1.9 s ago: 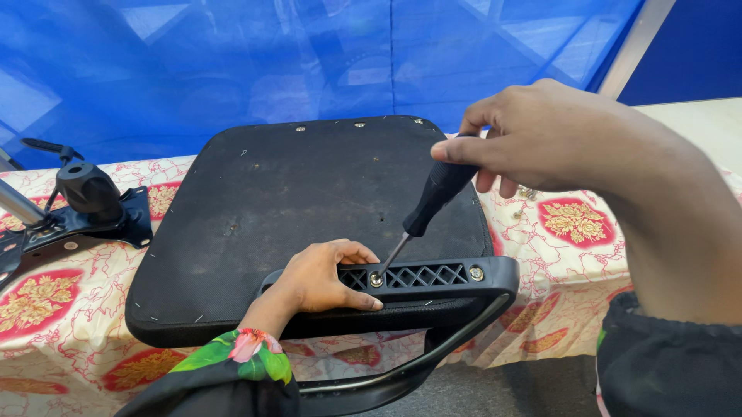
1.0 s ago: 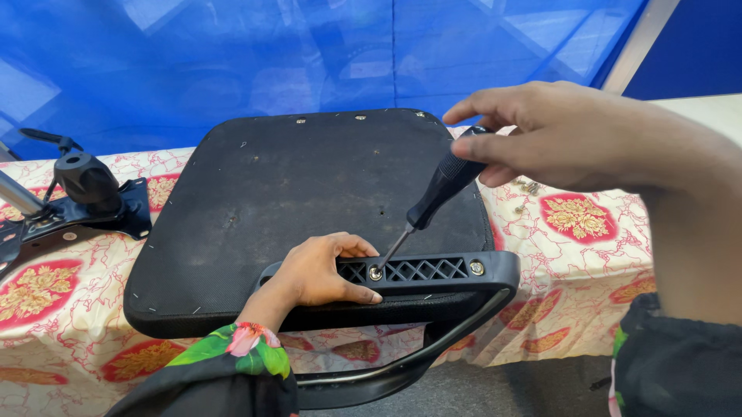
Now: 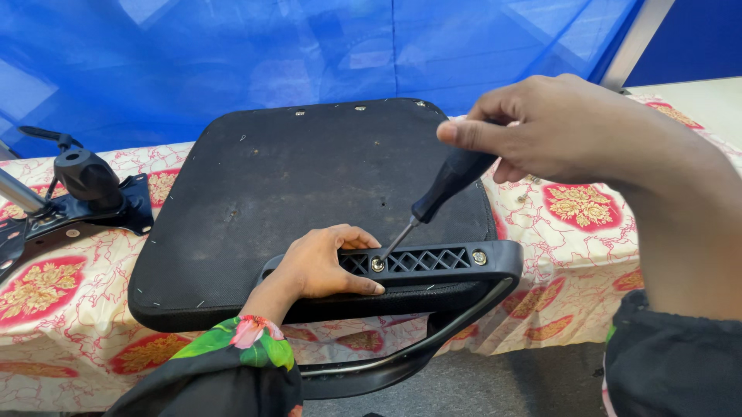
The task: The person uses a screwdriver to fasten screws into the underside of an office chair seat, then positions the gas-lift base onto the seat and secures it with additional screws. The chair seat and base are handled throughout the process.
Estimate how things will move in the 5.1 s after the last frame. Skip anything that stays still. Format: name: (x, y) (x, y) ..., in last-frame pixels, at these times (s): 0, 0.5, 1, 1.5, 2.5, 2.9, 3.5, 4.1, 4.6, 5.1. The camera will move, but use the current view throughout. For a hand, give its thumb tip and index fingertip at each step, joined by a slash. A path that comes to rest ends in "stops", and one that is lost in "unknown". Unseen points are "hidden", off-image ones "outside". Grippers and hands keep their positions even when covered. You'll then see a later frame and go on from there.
black-handled screwdriver: (437, 196) (430, 192) (452, 170) (538, 183) (530, 187) (524, 191) (552, 99) (324, 137) (214, 167) (171, 165)
gas-lift chair base with black mounting plate: (58, 206) (58, 206) (58, 206) (58, 206) (58, 206) (58, 206) (58, 206) (58, 206) (58, 206) outside
left hand: (376, 291)/(372, 250) (377, 290)/(374, 250) (399, 274)/(387, 244) (477, 288)/(464, 241) (480, 287)/(466, 241) (479, 287)/(465, 241) (470, 290)/(454, 245) (276, 191)/(265, 181) (117, 191)/(76, 181) (83, 183)/(45, 181)
right hand: (453, 134)/(492, 143) (454, 127)/(493, 142) (466, 108)/(478, 93) (562, 124)/(577, 111) (545, 141)/(586, 121) (515, 156)/(509, 117) (632, 9)/(630, 50) (366, 133)/(367, 145) (195, 178)/(201, 177) (139, 171)/(147, 167)

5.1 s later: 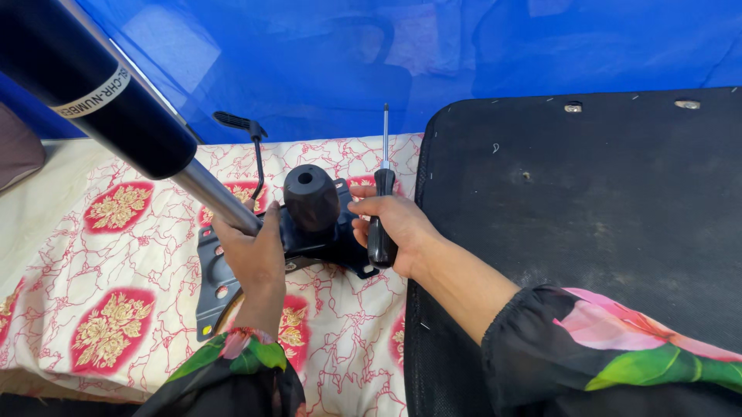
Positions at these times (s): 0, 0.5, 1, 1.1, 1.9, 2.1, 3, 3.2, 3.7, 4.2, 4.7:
black-handled screwdriver: (384, 192) (367, 200) (356, 200) (353, 201) (522, 133) (685, 142) outside outside outside outside outside
gas-lift chair base with black mounting plate: (269, 228) (268, 227) (260, 226) (257, 226) (389, 168) (538, 175) outside outside (712, 190) (737, 198) outside
left hand: (275, 210)/(232, 205) (257, 188)/(265, 212) (243, 191)/(254, 212) (239, 191)/(252, 212) (356, 115)/(362, 144) (488, 115)/(490, 145) (675, 115)/(675, 146) (675, 115)/(675, 151) (708, 161)/(661, 173) (702, 182)/(634, 176) (701, 184)/(641, 179)
right hand: (350, 203)/(350, 192) (341, 204)/(337, 195) (328, 213)/(327, 210) (326, 215)/(324, 209) (491, 150)/(464, 123) (661, 158)/(610, 123) outside outside outside outside outside

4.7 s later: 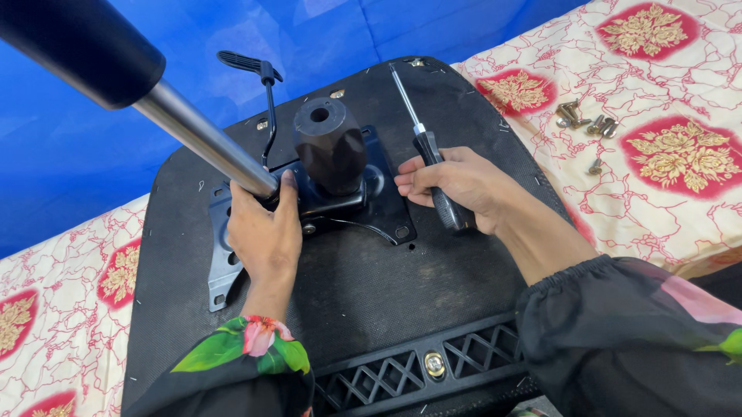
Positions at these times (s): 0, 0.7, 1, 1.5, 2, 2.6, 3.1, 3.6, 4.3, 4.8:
black-handled screwdriver: (428, 151) (432, 152) (430, 156) (426, 159) (422, 159) (425, 149) (461, 120) (478, 114) (380, 183) (375, 195)
gas-lift chair base with black mounting plate: (282, 191) (284, 194) (285, 193) (286, 196) (284, 200) (283, 207) stops
left hand: (287, 175)/(259, 181) (290, 180)/(262, 187) (291, 179)/(261, 186) (294, 183)/(263, 183) (294, 188)/(257, 192) (460, 191)/(407, 148) (480, 153)/(456, 144) (496, 125)/(469, 135) (406, 197)/(388, 204) (397, 205)/(384, 214)
right hand: (412, 182)/(404, 172) (418, 185)/(409, 177) (413, 191)/(403, 175) (411, 195)/(401, 175) (405, 191)/(400, 176) (417, 141)/(415, 154) (539, 103)/(538, 95) (551, 117)/(544, 111) (372, 150)/(364, 146) (372, 156)/(362, 150)

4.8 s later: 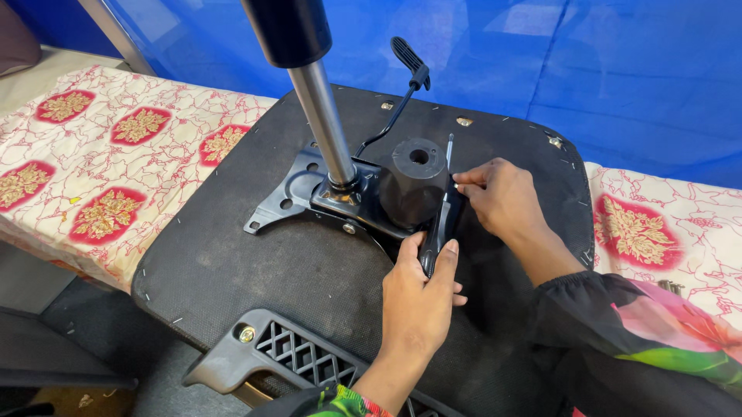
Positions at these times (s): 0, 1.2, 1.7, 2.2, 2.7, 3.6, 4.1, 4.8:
black-handled screwdriver: (442, 220) (591, 235) (538, 234) (348, 212) (351, 218) stops
gas-lift chair base with black mounting plate: (351, 182) (351, 182) (351, 182) (351, 182) (351, 182) (367, 184) (366, 179) (363, 180)
small metal screw: hidden (642, 272) (660, 253) (445, 247) (430, 282) (433, 275) (434, 281) (422, 286)
left hand: (454, 241)/(437, 240) (597, 260)/(573, 255) (538, 258)/(513, 241) (385, 223)/(370, 226) (396, 231)/(370, 231) (405, 250)/(371, 239) (406, 251)/(373, 232) (407, 249)/(371, 231)
right hand: (463, 186)/(459, 175) (635, 276)/(641, 262) (652, 260)/(664, 245) (438, 252)/(437, 238) (432, 285)/(432, 277) (441, 273)/(435, 264) (444, 278)/(434, 268) (435, 282)/(424, 272)

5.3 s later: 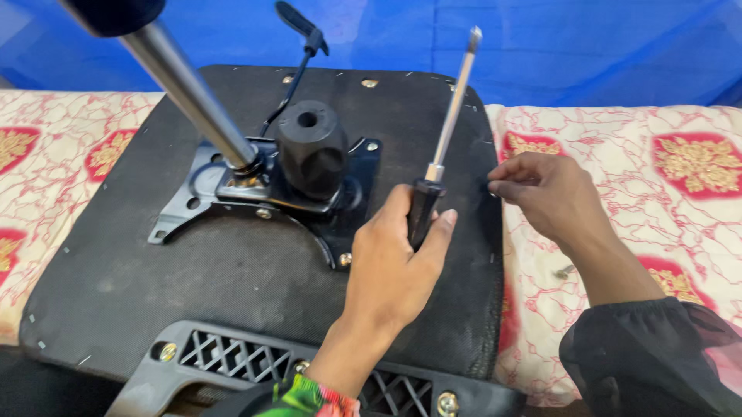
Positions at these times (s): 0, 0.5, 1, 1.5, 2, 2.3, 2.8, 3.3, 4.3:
black-handled screwdriver: (427, 195) (478, 186) (380, 183) (128, 220) (139, 196) (143, 196) (113, 189) (220, 175) (406, 208)
small metal screw: hidden (549, 199) (429, 145) (262, 211) (207, 224) (204, 223) (205, 212) (269, 188) (436, 224)
left hand: (447, 214)/(427, 213) (496, 205)/(473, 212) (402, 204)/(384, 214) (178, 257)/(144, 241) (176, 231)/(143, 216) (178, 226)/(145, 217) (164, 206)/(139, 212) (283, 191)/(276, 179) (452, 234)/(429, 229)
right hand: (494, 187)/(492, 180) (554, 203)/(560, 201) (440, 135)/(436, 136) (262, 222)/(269, 220) (206, 231)/(215, 222) (203, 229)/(211, 221) (203, 215)/(205, 208) (280, 204)/(299, 179) (589, 222)/(595, 221)

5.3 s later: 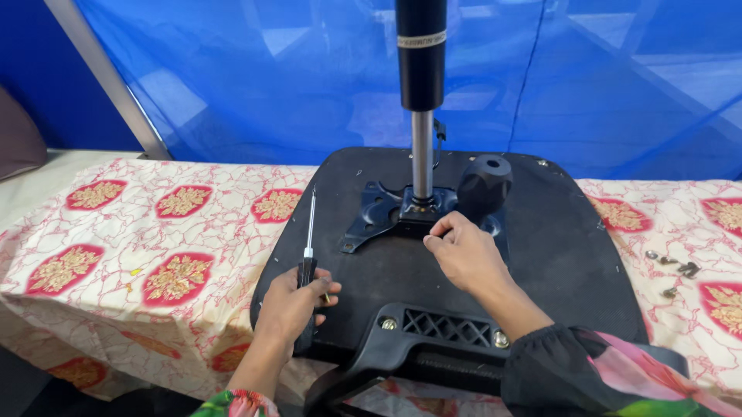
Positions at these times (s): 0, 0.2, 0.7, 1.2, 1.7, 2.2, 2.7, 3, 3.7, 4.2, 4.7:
black-handled screwdriver: (306, 269) (289, 251) (318, 201) (360, 173) (359, 175) stops
small metal screw: (325, 299) (304, 278) hidden hidden hidden hidden hidden hidden hidden hidden hidden
small metal screw: hidden hidden hidden hidden hidden hidden (385, 187) (370, 188) (367, 189) stops
left hand: (326, 278)/(328, 277) (312, 259)/(311, 261) (329, 214)/(325, 219) (368, 184)/(367, 189) (366, 184)/(364, 191) (365, 182)/(363, 190) (361, 185)/(360, 191) stops
right hand: (429, 235)/(438, 233) (396, 250)/(405, 233) (397, 241)/(394, 238) (379, 242)/(380, 241) (376, 244)/(378, 249) (384, 229)/(386, 228) (379, 191)/(380, 186) (375, 185)/(373, 178) (373, 189)/(372, 181) (369, 193)/(379, 191) (368, 199)/(372, 190)

